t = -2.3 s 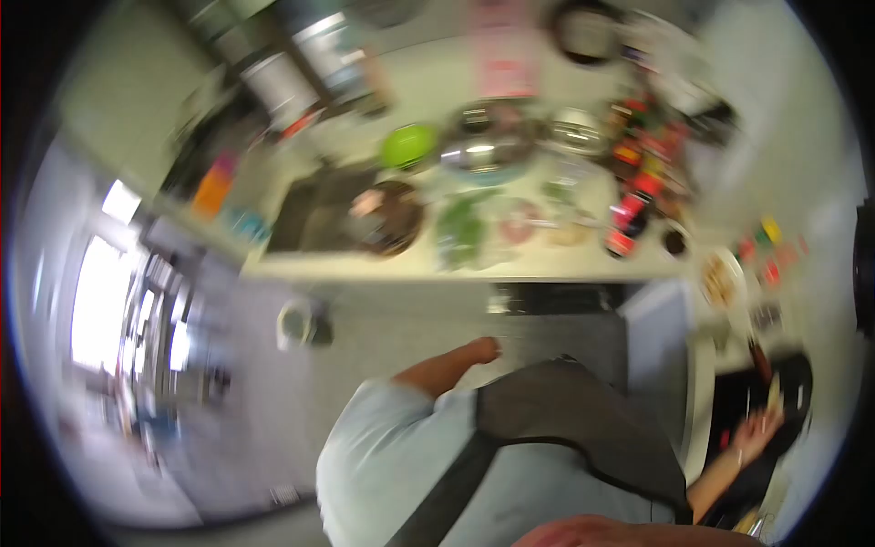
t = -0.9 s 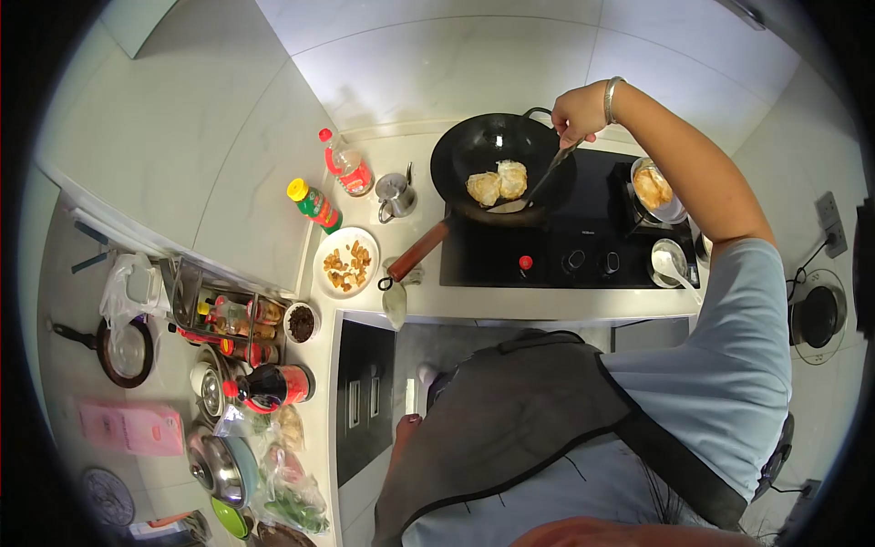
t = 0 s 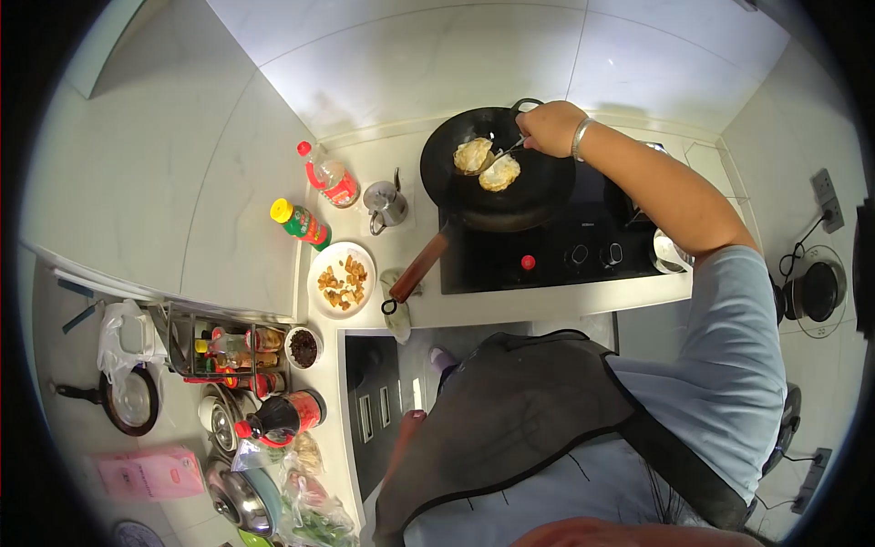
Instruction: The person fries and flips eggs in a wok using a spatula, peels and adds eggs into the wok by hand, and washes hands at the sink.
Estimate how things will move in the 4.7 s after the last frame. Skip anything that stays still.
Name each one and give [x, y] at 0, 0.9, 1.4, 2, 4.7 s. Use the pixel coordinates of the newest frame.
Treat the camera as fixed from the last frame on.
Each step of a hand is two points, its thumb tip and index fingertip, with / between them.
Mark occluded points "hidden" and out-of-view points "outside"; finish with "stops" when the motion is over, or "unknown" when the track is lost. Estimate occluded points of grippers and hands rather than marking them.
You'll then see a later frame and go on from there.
metal spatula: [503, 153] [547, 164] [557, 132] [491, 132] [524, 130]
fried egg: [473, 155] [500, 167] [500, 184] stops
right hand: [528, 148]/[537, 135] [582, 161]/[581, 152] [589, 116]/[591, 106] [521, 110]/[513, 112] [540, 105]/[544, 99]

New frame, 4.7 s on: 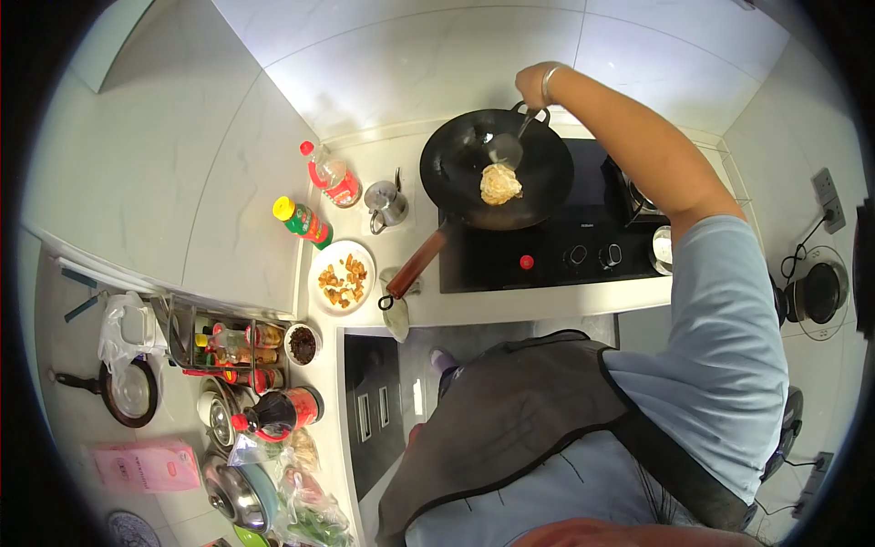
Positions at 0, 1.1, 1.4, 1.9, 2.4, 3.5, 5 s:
metal spatula: [521, 130] [559, 195] [566, 188] [550, 189] [537, 175] [472, 243] hidden
translucent plastic bag: [129, 332] [129, 332] [129, 332] [129, 332] [129, 332] [119, 345] [111, 331]
right hand: [536, 105]/[541, 99] [612, 231]/[604, 216] [625, 230]/[618, 218] [591, 206]/[588, 203] [582, 209]/[579, 198] [484, 266]/[475, 235] [77, 332]/[79, 326]

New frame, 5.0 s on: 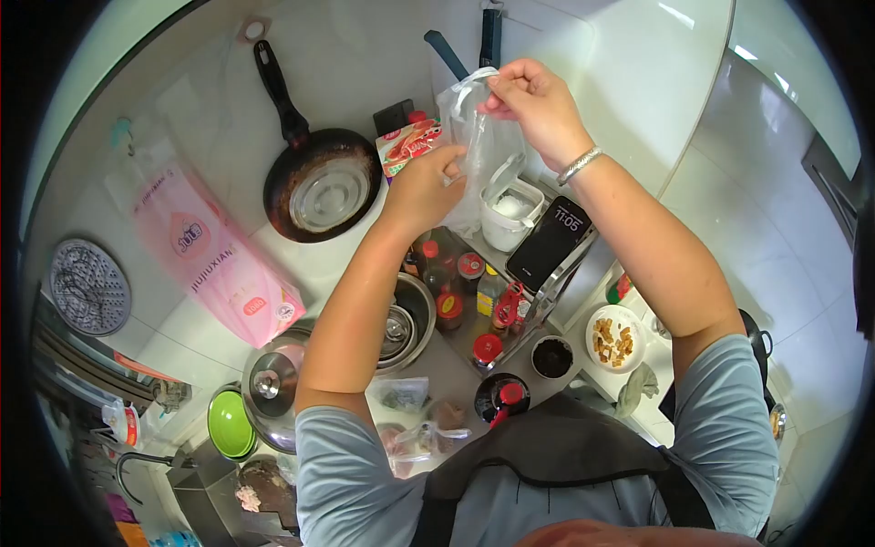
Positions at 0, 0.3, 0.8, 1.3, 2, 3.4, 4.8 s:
translucent plastic bag: [479, 144] [449, 143] [457, 196] [448, 197] [461, 194] [413, 173] [329, 345]
white egg in shell: hidden hidden hidden hidden [434, 177] [665, 335] [653, 348]
left hand: [461, 187]/[462, 165] [471, 214]/[469, 202] [447, 231]/[420, 198] [429, 237]/[419, 221] [455, 200]/[451, 187] [418, 170]/[423, 153] [271, 383]/[269, 348]
right hand: [490, 79]/[494, 81] [469, 179]/[463, 180] [483, 194]/[482, 197] [466, 213]/[461, 207] [428, 189]/[430, 186] [692, 332]/[670, 321] [670, 343]/[644, 339]

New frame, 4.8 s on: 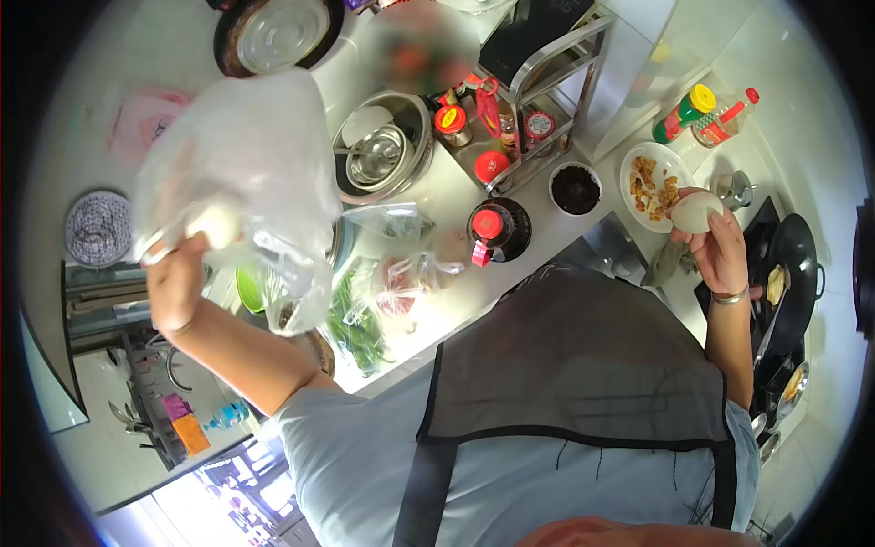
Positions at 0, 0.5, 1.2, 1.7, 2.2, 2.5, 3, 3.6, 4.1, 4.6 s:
metal spatula: [770, 325] [770, 325] [770, 325] [770, 325] [770, 325] [770, 325] [807, 317] [803, 356] [788, 321] [791, 349]
fried egg: [777, 284] [777, 284] [777, 284] [777, 284] [777, 284] [777, 284] [777, 284] [777, 284] [793, 295] [811, 313]
translucent plastic bag: [246, 185] [398, 233] [426, 231] [539, 231] stops
white egg in shell: [696, 212] [663, 239] [698, 222] stops
white egg in shell: [215, 226] hidden hidden [646, 269] [714, 215] stops
left hand: [187, 241]/[192, 206] [398, 255]/[410, 227] [415, 283]/[409, 264] [633, 287]/[648, 259] [712, 223]/[717, 207] [715, 224]/[716, 204] [713, 219]/[711, 201] [708, 222]/[713, 200] [710, 220]/[715, 191] [705, 224]/[710, 197]
right hand: [716, 212]/[682, 193] [683, 231]/[668, 224] [701, 236]/[715, 226] [681, 294]/[692, 284] [706, 383]/[714, 376] [769, 362]/[788, 361] [808, 354]/[812, 347] [825, 360]/[828, 371] [799, 348]/[797, 355] [803, 374]/[805, 380]

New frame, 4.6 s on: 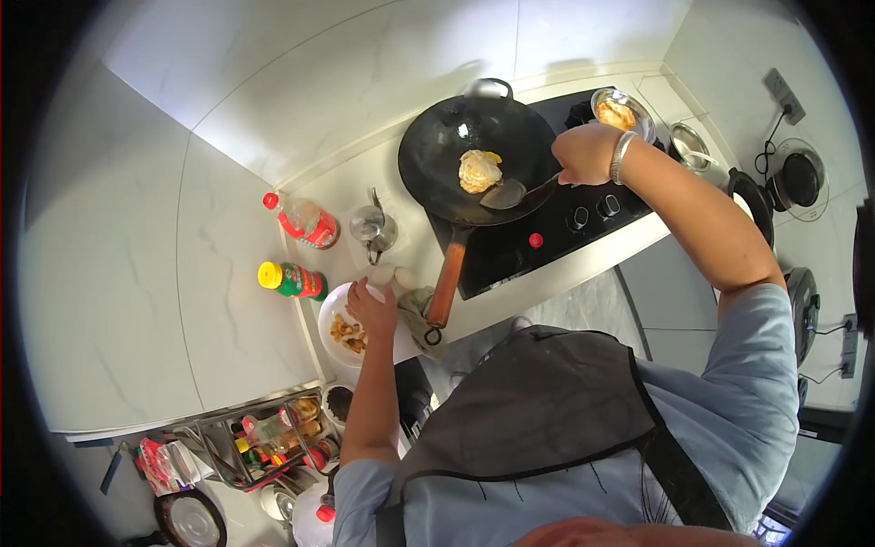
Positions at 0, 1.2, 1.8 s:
metal spatula: [537, 187] [537, 162] [532, 142]
fried egg: [479, 171] [476, 168] [451, 168]
right hand: [563, 183]/[578, 169] [570, 169]/[574, 157] [566, 140]/[565, 122]

